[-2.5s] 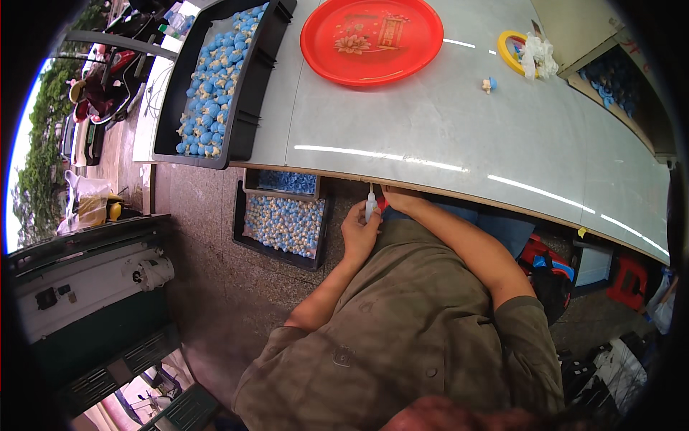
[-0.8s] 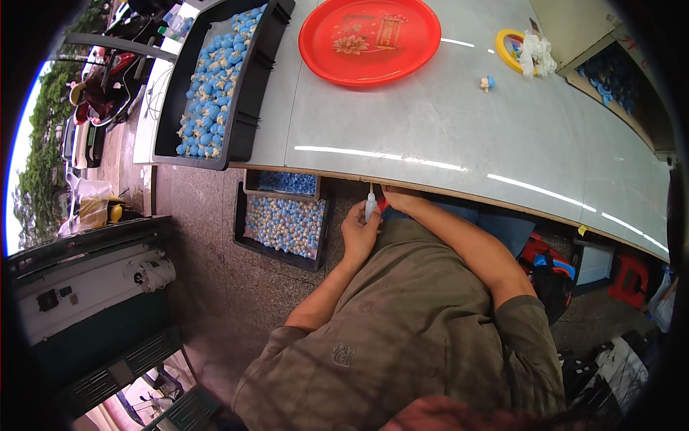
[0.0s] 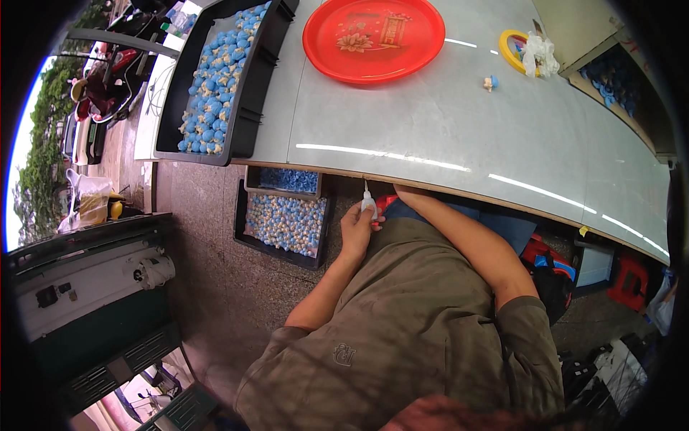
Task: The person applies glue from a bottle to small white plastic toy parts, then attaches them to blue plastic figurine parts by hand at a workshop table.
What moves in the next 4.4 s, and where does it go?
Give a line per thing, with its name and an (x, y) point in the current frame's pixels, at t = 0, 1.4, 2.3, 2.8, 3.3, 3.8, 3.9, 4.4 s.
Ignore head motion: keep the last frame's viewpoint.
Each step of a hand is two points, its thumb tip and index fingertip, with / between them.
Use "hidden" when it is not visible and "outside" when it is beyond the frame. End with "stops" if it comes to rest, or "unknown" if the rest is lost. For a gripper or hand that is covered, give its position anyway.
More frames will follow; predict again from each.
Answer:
small glue bottle with needle tip: (368, 205) (359, 210) (526, 143) (590, 147) (578, 151) (555, 146) (555, 148) (547, 157)
green lighter: hidden (555, 114) (554, 80) stops
blue and white figurine: (491, 83) (491, 83) (491, 83) (496, 86) (510, 116) (508, 112) (508, 114) (508, 128)
left hand: (372, 204)/(375, 202) (364, 218)/(364, 204) (525, 156)/(518, 142) (494, 92)/(495, 81) (516, 124)/(509, 114) (512, 119)/(508, 109) (510, 118)/(507, 108) (507, 133)/(507, 124)
right hand: (390, 170)/(391, 167) (546, 116)/(548, 130) (531, 153)/(528, 137) (589, 148)/(592, 140) (578, 152)/(577, 139) (553, 147)/(556, 130) (550, 150)/(556, 131) (542, 155)/(550, 134)

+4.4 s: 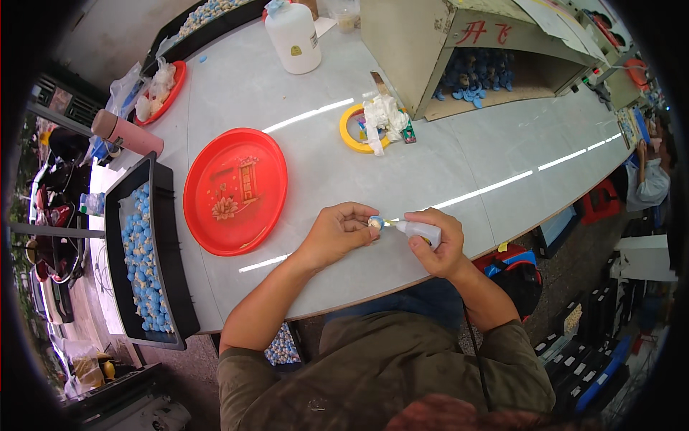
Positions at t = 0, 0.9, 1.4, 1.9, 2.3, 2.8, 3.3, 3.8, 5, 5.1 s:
small glue bottle with needle tip: (421, 232) (410, 247) (408, 244) (418, 241) (435, 227) (453, 211) (531, 166) (524, 162) stops
blue and white figurine: (376, 223) (369, 217) (372, 221) (368, 217) (369, 217) (365, 215) (366, 215) (363, 212) (367, 202) (368, 204)
left hand: (376, 230)/(377, 214) (371, 221)/(370, 209) (373, 225)/(371, 212) (372, 224)/(368, 206) (372, 226)/(368, 207) (371, 226)/(367, 203) (369, 220)/(367, 207) (366, 212)/(364, 204) (354, 196)/(366, 195) (355, 197)/(366, 196)
right hand: (413, 236)/(411, 213) (401, 244)/(405, 227) (399, 242)/(406, 225) (409, 244)/(413, 225) unknown

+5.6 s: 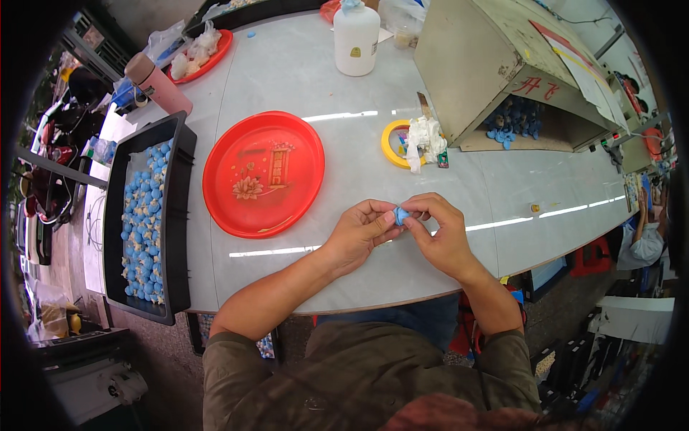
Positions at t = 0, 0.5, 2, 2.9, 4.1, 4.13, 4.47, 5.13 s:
small blue plastic part: (402, 215) (400, 218) (390, 220) (392, 208) (387, 220) stops
right hand: (410, 219)/(409, 208) (400, 219)/(400, 211) (395, 205)/(398, 222) (405, 211)/(401, 207) (404, 221)/(400, 219) stops

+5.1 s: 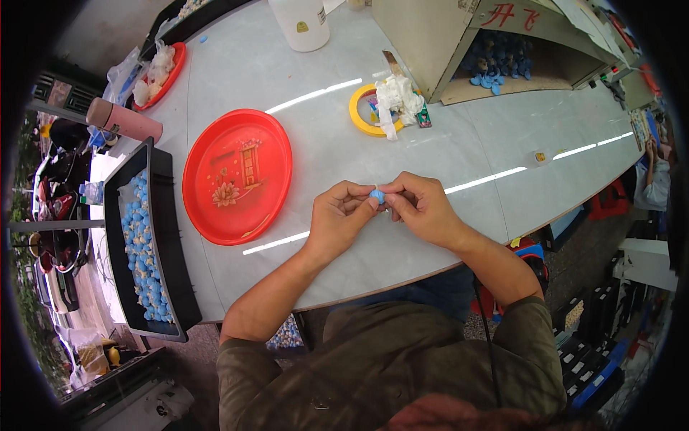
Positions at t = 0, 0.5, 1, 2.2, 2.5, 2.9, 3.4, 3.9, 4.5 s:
small glue bottle with needle tip: (540, 156) (540, 156) (540, 156) (540, 156) (540, 156) (540, 156) (542, 155) (440, 214) (429, 224)
blue and white figurine: (377, 197) (375, 195) (380, 193) (259, 191) (234, 191) stops
small blue plastic part: (377, 196) (375, 194) (380, 198) (260, 191) (234, 190) stops
blue and white figurine: hidden hidden hidden hidden (447, 92) (399, 191) (382, 203) (386, 209) (388, 215)
left hand: (375, 198)/(376, 189) (373, 198)/(374, 188) (374, 202)/(378, 188) (232, 180)/(214, 184) (328, 186)/(314, 168) (398, 190)/(397, 179) (387, 207)/(384, 194) (389, 215)/(389, 201) (392, 222)/(393, 207)
right hand: (389, 195)/(384, 193) (390, 195)/(386, 193) (393, 194)/(388, 185) (452, 83)/(450, 73) (451, 91)/(452, 73) (401, 208)/(405, 171) (534, 151)/(551, 152) (428, 223)/(430, 192) (419, 227)/(420, 209)

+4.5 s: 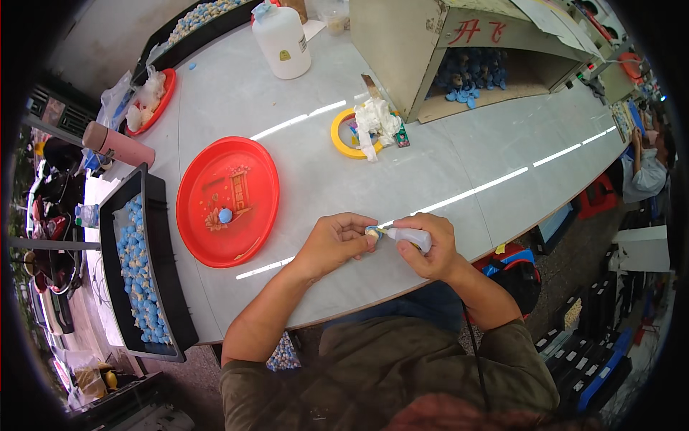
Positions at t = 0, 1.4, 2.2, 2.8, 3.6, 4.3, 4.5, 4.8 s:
small glue bottle with needle tip: (411, 238) (410, 252) (412, 244) (420, 242) (526, 166) stops
blue and white figurine: (372, 233) (370, 229) (366, 224) (364, 225) (357, 216) (358, 217) (355, 213) (356, 209)
small blue plastic part: hidden hidden hidden hidden hidden (478, 107) (464, 116) (391, 208)
left hand: (376, 239)/(377, 225) (370, 232)/(371, 221) (369, 235)/(365, 213) (367, 236)/(362, 214) (359, 221)/(356, 210) (361, 221)/(359, 210) (358, 217)/(354, 206) (358, 214)/(354, 203)
right hand: (402, 242)/(401, 225) (403, 248)/(407, 233) (400, 245)/(403, 227) (413, 247)/(411, 230) (530, 170)/(546, 166) (477, 107)/(481, 100) (468, 118)/(469, 108) (401, 204)/(390, 203)

